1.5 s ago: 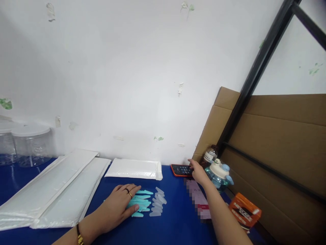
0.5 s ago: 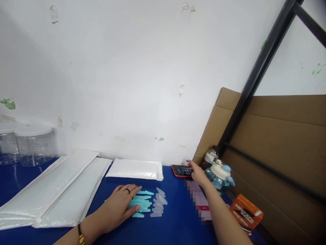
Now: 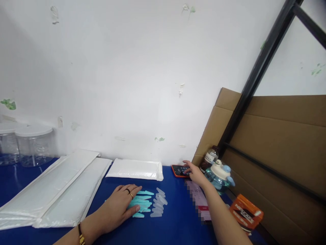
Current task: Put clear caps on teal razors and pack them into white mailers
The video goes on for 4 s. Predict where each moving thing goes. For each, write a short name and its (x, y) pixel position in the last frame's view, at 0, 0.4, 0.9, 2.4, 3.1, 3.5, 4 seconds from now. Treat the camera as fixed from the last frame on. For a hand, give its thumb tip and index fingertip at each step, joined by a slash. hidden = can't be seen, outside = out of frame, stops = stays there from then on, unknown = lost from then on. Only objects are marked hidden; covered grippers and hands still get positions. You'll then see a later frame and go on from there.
right hand: (194, 175)/(183, 163) (197, 172)/(188, 159) (199, 172)/(190, 159) (200, 174)/(192, 161) (193, 175)/(183, 162) (192, 175)/(182, 162) (195, 173)/(186, 160)

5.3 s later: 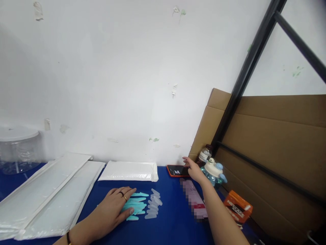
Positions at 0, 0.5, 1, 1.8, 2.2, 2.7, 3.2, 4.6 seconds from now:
left hand: (131, 209)/(137, 190) (131, 208)/(137, 190) (131, 208)/(138, 190) (131, 209)/(137, 190) (132, 208)/(137, 190) (131, 209)/(137, 190) (132, 209)/(137, 191) (126, 202)/(132, 190)
right hand: (191, 171)/(183, 159) (190, 173)/(182, 160) (182, 175)/(173, 163) (192, 175)/(186, 162) (190, 171)/(186, 158) (191, 173)/(184, 160) (190, 175)/(182, 162) (172, 181)/(164, 177)

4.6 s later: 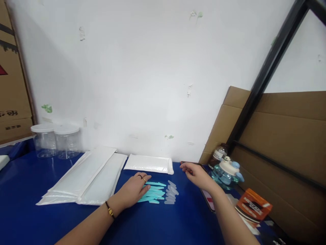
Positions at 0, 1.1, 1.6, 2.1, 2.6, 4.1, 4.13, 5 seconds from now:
clear razor cap: (172, 184) (171, 174) (174, 175) (169, 181) (164, 184) (158, 182) stops
teal razor: hidden hidden hidden hidden hidden (151, 189) (151, 189) (153, 181)
left hand: (149, 187)/(152, 178) (149, 188)/(147, 187) (149, 184)/(148, 184) (148, 188)/(146, 188) (147, 187)/(145, 188) (147, 187)/(146, 189) (147, 187)/(146, 189) (149, 184)/(150, 182)
right hand: (188, 173)/(181, 169) (171, 176)/(172, 175) (176, 175)/(174, 175) (172, 177)/(171, 180) (169, 180)/(168, 182) (171, 185)/(171, 183) (171, 185)/(171, 183) (171, 179)/(170, 182)

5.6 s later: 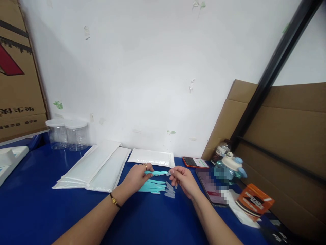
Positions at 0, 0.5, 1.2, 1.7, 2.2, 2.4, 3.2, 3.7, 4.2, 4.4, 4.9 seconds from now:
teal razor: (156, 173) (157, 174) (149, 173) hidden hidden hidden hidden hidden hidden hidden hidden
clear razor cap: hidden hidden (175, 181) (176, 181) (170, 178) (168, 179) (162, 179) hidden hidden hidden hidden
teal razor: hidden hidden hidden hidden hidden hidden hidden (152, 186) (155, 185) (155, 181) (157, 179)
left hand: (151, 175)/(152, 174) (153, 177)/(153, 176) (150, 176)/(152, 173) (150, 181)/(151, 182) (151, 178)/(151, 179) (152, 179)/(152, 180) (149, 179)/(149, 179) (149, 185)/(150, 184) (150, 182)/(150, 183) (150, 181)/(151, 180) (152, 180)/(152, 179)
right hand: (172, 170)/(171, 173) (168, 172)/(167, 175) (181, 180)/(176, 179) (176, 178)/(176, 180) (172, 175)/(173, 176) (171, 176)/(172, 177) (175, 173)/(174, 174) (179, 184)/(175, 182) (178, 180)/(176, 176) (174, 176)/(174, 175) (170, 174)/(172, 180)

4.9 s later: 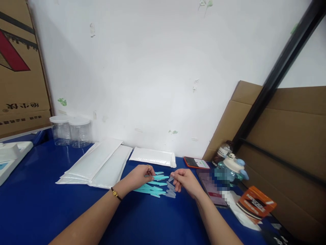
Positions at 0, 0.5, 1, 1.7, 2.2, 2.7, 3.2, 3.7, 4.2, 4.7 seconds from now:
clear razor cap: (171, 179) (167, 176) (161, 176) hidden hidden hidden hidden hidden hidden hidden
teal razor: hidden hidden (155, 183) (156, 175) (157, 175) (158, 177) (152, 177) hidden hidden hidden
clear razor cap: hidden hidden (176, 177) (179, 171) (171, 174) (166, 177) (162, 179) hidden hidden hidden
teal razor: hidden hidden hidden hidden hidden hidden (152, 188) (153, 188) (155, 183) (156, 179)
clear razor cap: hidden hidden hidden hidden hidden hidden (169, 184) (171, 180) (172, 174) (167, 178)
left hand: (154, 179)/(154, 178) (154, 177)/(155, 177) (151, 178)/(152, 175) (151, 177)/(152, 177) (151, 175)/(152, 176) (153, 177)/(154, 178) (150, 180)/(152, 177) (151, 189)/(149, 188) (149, 180)/(146, 185) (153, 177)/(151, 180)
right hand: (172, 173)/(173, 180) (170, 170)/(169, 178) (179, 177)/(178, 176) (179, 173)/(177, 172) (174, 171)/(172, 173) (167, 175)/(165, 177) (173, 185)/(172, 184) (175, 182)/(174, 183) (175, 176)/(174, 177) (170, 177)/(168, 177)

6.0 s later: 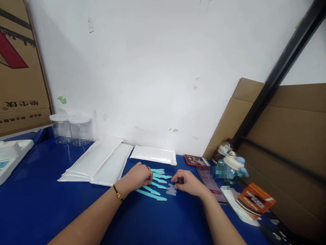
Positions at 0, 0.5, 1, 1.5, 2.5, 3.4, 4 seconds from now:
teal razor: (155, 184) (155, 172) (156, 171) (158, 173) (154, 175) hidden hidden
clear razor cap: (172, 186) (169, 179) (169, 174) (167, 174) hidden hidden hidden
teal razor: (151, 190) (151, 190) (151, 190) (151, 190) (151, 190) (155, 176) (158, 178)
clear razor cap: (172, 190) (172, 190) (172, 190) (172, 190) (172, 190) (172, 177) (168, 177)
left hand: (151, 181)/(149, 183) (152, 171)/(149, 175) (152, 172)/(155, 172) (152, 174)/(156, 172) (152, 177)/(154, 174) (151, 178)/(151, 179) (153, 178)/(153, 179)
right hand: (175, 184)/(172, 181) (177, 182)/(174, 182) (172, 172)/(171, 173) (171, 173)/(170, 173) (174, 182)/(175, 184) (172, 175)/(173, 176) (169, 171)/(170, 176)

